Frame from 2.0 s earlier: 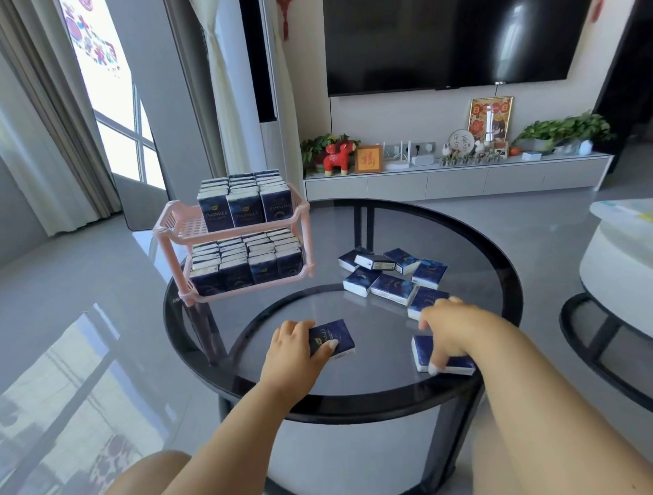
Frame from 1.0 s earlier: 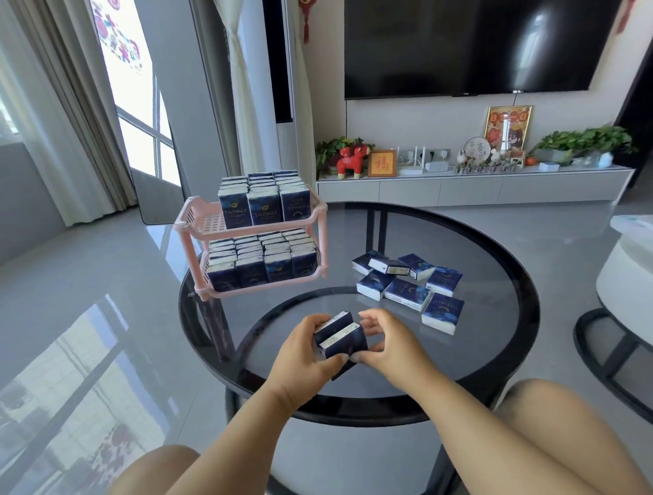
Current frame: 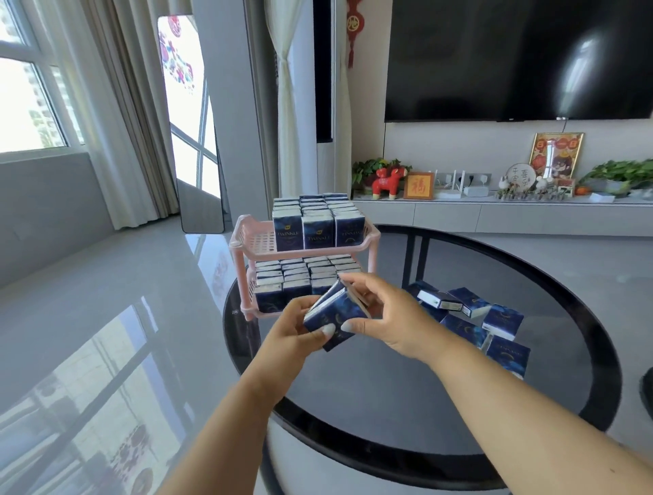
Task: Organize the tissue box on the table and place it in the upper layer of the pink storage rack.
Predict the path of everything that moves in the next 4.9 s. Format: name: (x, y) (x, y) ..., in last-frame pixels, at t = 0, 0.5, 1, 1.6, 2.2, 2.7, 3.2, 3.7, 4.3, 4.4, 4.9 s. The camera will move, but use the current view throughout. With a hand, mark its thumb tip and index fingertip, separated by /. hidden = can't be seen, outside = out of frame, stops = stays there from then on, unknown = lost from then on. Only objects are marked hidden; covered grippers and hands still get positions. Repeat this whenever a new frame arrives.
blue tissue pack: (329, 300) (293, 201) (286, 210) hidden hidden hidden hidden hidden hidden hidden hidden
blue tissue pack: (338, 316) (287, 218) (285, 228) (284, 237) stops
blue tissue pack: (425, 320) (425, 320) (425, 320) (425, 320) (425, 320) (425, 320) (381, 361) (379, 378) (347, 355) (347, 355) (332, 351)
blue tissue pack: (440, 300) (440, 300) (440, 300) (440, 300) (440, 300) (432, 298) (376, 333) (373, 349) (389, 361) (390, 365) (377, 378)
blue tissue pack: (462, 331) (462, 331) (462, 331) (462, 331) (462, 331) (462, 331) (452, 360) (487, 391) stops
left hand: (334, 331)/(329, 306) (256, 243)/(273, 232) (266, 255)/(276, 241) (276, 263)/(273, 247) (321, 290)/(319, 279) (374, 349)/(365, 334) (366, 342)/(361, 334) (399, 383)/(367, 363) (349, 361)/(335, 357) (340, 354)/(328, 352) (321, 357)/(319, 333)
right hand: (340, 325)/(338, 275) (292, 212)/(287, 176) (283, 225)/(272, 197) (278, 236)/(275, 207) (367, 215)/(369, 208) (428, 287)/(442, 285) (386, 326)/(380, 314) (386, 343)/(382, 331) (396, 364)/(404, 353) (392, 370)/(402, 359) (381, 383)/(390, 360)

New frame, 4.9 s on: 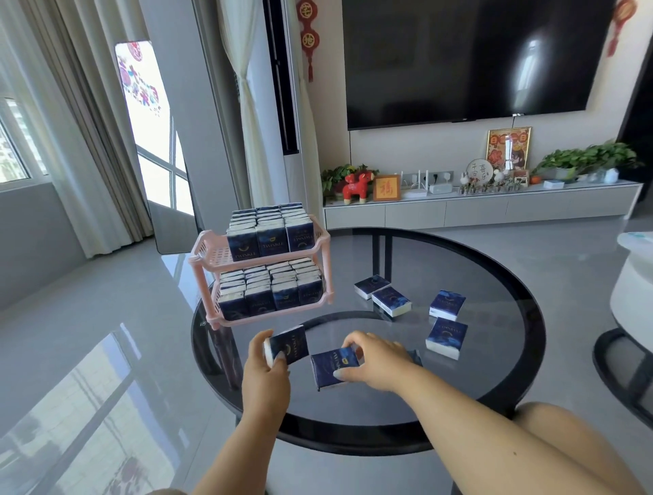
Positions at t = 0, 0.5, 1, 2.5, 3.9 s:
blue tissue pack: (288, 346) (321, 350) (323, 349) (331, 336) (193, 197)
blue tissue pack: (334, 366) (339, 366) (337, 364) (336, 347) (194, 203)
blue tissue pack: (414, 359) (414, 359) (391, 369) (341, 369) (200, 219)
left hand: (278, 353)/(275, 331) (333, 374)/(320, 351) (323, 371)/(315, 342) (354, 380)/(332, 342) (202, 232)/(195, 203)
right hand: (333, 369)/(343, 349) (345, 369)/(346, 344) (381, 375)/(391, 356) (353, 343)/(348, 329) (262, 258)/(268, 255)

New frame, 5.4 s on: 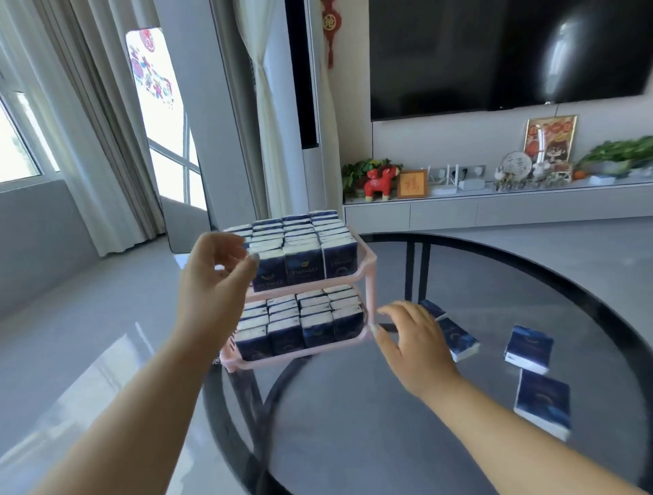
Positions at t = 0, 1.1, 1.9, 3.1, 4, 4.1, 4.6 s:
blue tissue pack: (432, 310) (382, 371) (359, 386) (368, 375) (265, 330) (232, 296) (206, 229)
blue tissue pack: (458, 340) (408, 393) (397, 426) (378, 394) (280, 354) (249, 322) (219, 253)
left hand: (253, 253)/(245, 242) (357, 376)/(337, 361) (349, 385)/(349, 374) (378, 409)/(363, 380) (290, 369)/(267, 332) (260, 337)/(231, 300) (216, 264)/(200, 232)
right hand: (375, 323)/(378, 315) (390, 386)/(385, 361) (384, 421)/(406, 411) (395, 401)/(403, 361) (340, 322)/(340, 293) (327, 305)/(327, 274) (324, 307)/(321, 283)

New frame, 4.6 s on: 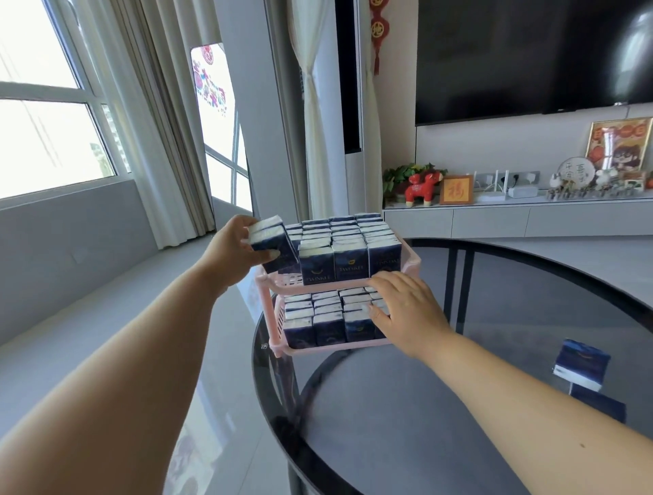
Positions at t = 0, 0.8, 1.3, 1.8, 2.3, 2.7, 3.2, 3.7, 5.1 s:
blue tissue pack: (265, 226) (286, 242) (289, 244) hidden hidden hidden hidden hidden hidden
blue tissue pack: (274, 248) (286, 264) (290, 268) stops
blue tissue pack: (582, 364) (582, 364) (582, 364) (569, 359) (428, 418) (430, 423) (408, 408) (391, 404) (254, 236)
blue tissue pack: (599, 404) (599, 404) (599, 404) (599, 404) (523, 486) (508, 459) (489, 427) (458, 431) (268, 263)
left hand: (273, 258)/(260, 228) (288, 267)/(278, 241) (282, 243)/(267, 232) (417, 398)/(403, 379) (423, 396)/(400, 357) (442, 414)/(416, 390) (421, 397)/(394, 397) (381, 395)/(382, 376) (275, 269)/(256, 232)
right hand: (368, 303)/(366, 281) (369, 311)/(371, 288) (414, 315)/(416, 292) (546, 363)/(567, 341) (433, 404)/(423, 376) (466, 448)/(502, 432) (462, 414)/(489, 404) (444, 430)/(456, 406) (418, 294)/(417, 282)

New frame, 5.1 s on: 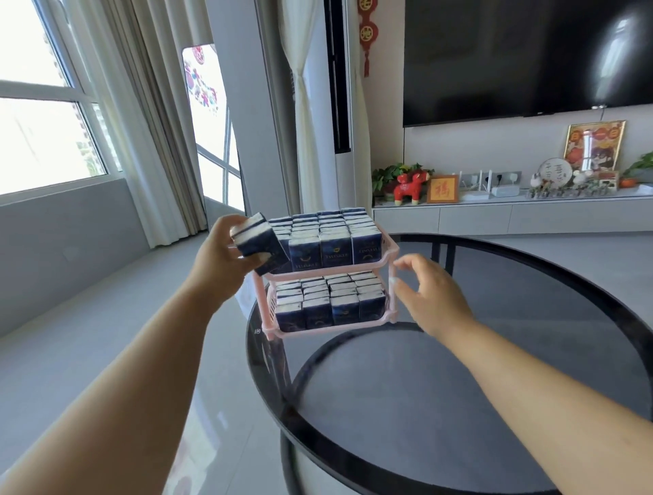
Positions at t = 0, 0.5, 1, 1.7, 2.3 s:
blue tissue pack: (305, 253) (305, 253) (305, 253) (305, 253) (365, 255)
blue tissue pack: (248, 226) (268, 226) (277, 233) (275, 237) (330, 236)
blue tissue pack: (261, 248) (274, 250) (278, 256) (277, 258) (333, 257)
pink two-tier storage rack: (325, 275) (325, 275) (325, 275) (325, 275) (381, 278)
left hand: (267, 256)/(250, 223) (274, 255)/(268, 224) (282, 245)/(274, 221) (248, 256)/(231, 254) (319, 305)/(317, 293)
right hand: (393, 276)/(393, 266) (382, 270)/(386, 242) (382, 275)/(384, 250) (390, 293)/(410, 264) (446, 304)/(447, 306)

